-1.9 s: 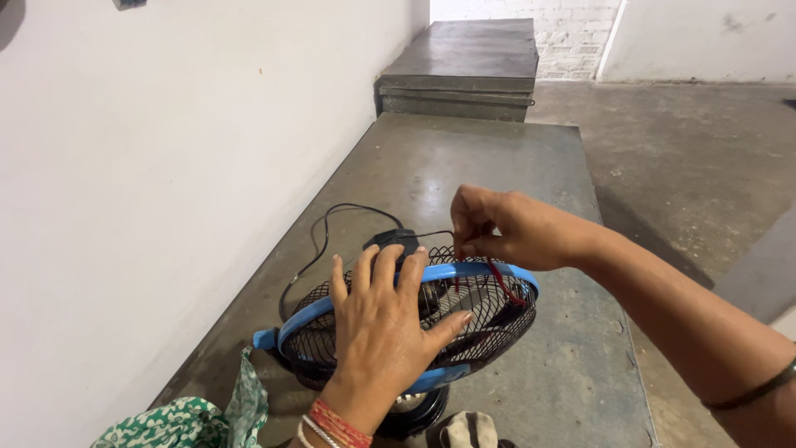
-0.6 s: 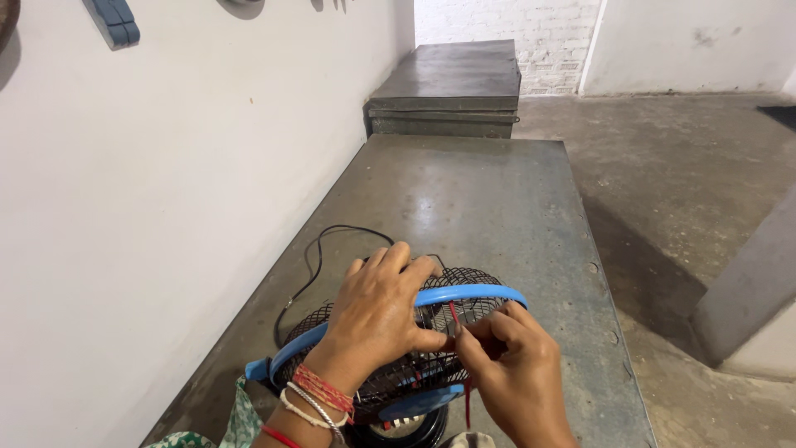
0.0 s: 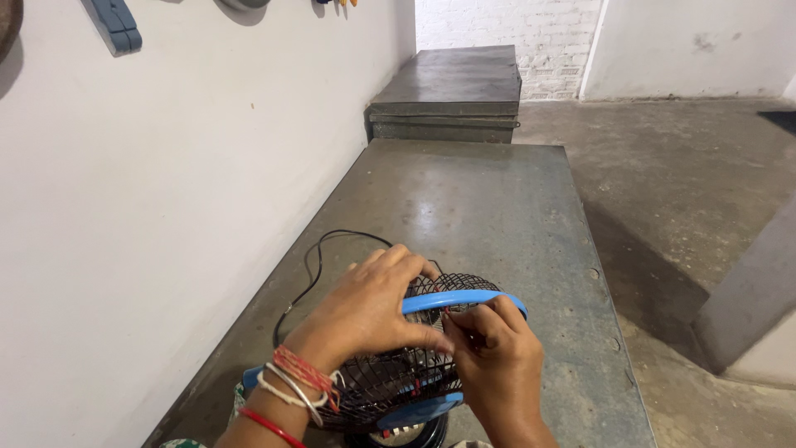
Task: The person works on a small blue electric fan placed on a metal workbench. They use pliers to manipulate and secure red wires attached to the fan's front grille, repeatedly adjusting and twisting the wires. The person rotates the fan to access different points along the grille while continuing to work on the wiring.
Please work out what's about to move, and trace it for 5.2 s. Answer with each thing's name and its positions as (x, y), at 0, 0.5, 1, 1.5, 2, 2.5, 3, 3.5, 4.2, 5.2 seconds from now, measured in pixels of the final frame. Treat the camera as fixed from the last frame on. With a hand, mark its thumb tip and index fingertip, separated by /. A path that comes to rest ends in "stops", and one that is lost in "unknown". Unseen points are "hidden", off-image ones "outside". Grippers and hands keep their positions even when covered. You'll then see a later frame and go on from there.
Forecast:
small blue and black table fan: (398, 362) (407, 360) (408, 361) (407, 357) (403, 360) (390, 363) (407, 348) (407, 354) (389, 356) (402, 345)
short red wire: (458, 339) (459, 343) (454, 339) (452, 327) (465, 351) (460, 360) (492, 276) (488, 277) (475, 255) (508, 308)
left hand: (448, 356)/(436, 280) (434, 275)/(426, 283) (441, 284)/(432, 285) (441, 269)/(434, 269) (438, 274)/(435, 273) (441, 280)/(441, 273) (417, 228)/(404, 244) (423, 269)/(428, 257) (431, 361)/(398, 251) (366, 321)/(318, 245)
right hand: (448, 321)/(459, 318) (451, 310)/(461, 310) (447, 309)/(459, 309) (447, 306)/(457, 305) (449, 300)/(456, 295) (447, 306)/(455, 304) (491, 252)/(500, 252) (457, 265)/(454, 257) (468, 254)/(460, 228) (470, 302)/(507, 257)

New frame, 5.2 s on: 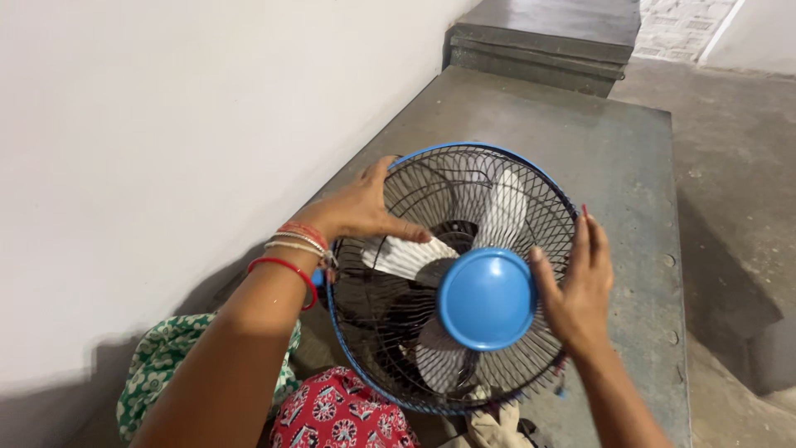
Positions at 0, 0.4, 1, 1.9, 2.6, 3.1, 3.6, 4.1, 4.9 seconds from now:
small blue and black table fan: (454, 276) (463, 278) (477, 267) (456, 272) (460, 280) (461, 275) (476, 276) (469, 273) (473, 280)
short red wire: (580, 268) (560, 269) (615, 222) (592, 238) (569, 276) (572, 259) (588, 241) (580, 235) (582, 243)
left hand: (425, 242)/(388, 156) (424, 235)/(389, 157) (444, 287)/(414, 168) (475, 201)/(475, 180) (469, 211)/(482, 187) (476, 196)/(484, 189) (473, 176)/(467, 183) (493, 178)/(485, 188) (502, 178)/(492, 185)
right hand: (539, 251)/(595, 214) (498, 279)/(551, 232) (560, 235)/(614, 193) (577, 231)/(581, 206) (566, 246)/(566, 232) (574, 215)/(569, 197) (544, 190)/(546, 180) (549, 178)/(549, 184) (575, 192)/(576, 178)

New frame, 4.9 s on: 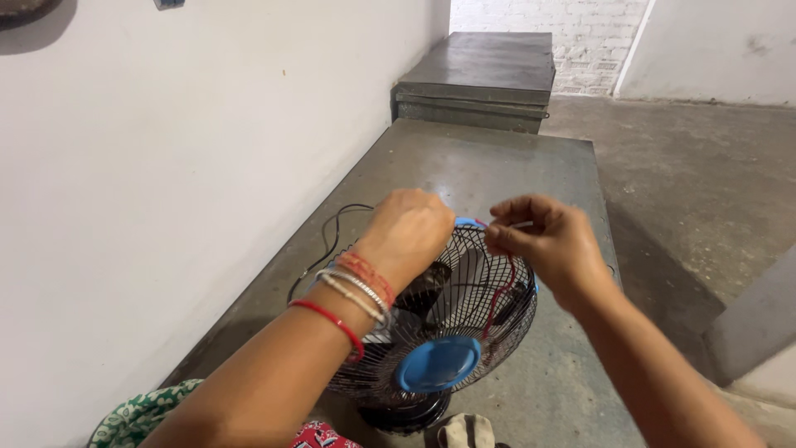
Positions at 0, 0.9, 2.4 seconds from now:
small blue and black table fan: (425, 319) (407, 318) (405, 313)
short red wire: (510, 271) (514, 293) (504, 261)
left hand: (436, 223)/(429, 230) (476, 302)/(444, 263) (476, 339)/(431, 240)
right hand: (496, 228)/(495, 216) (498, 262)/(518, 246) (467, 220)/(477, 219)

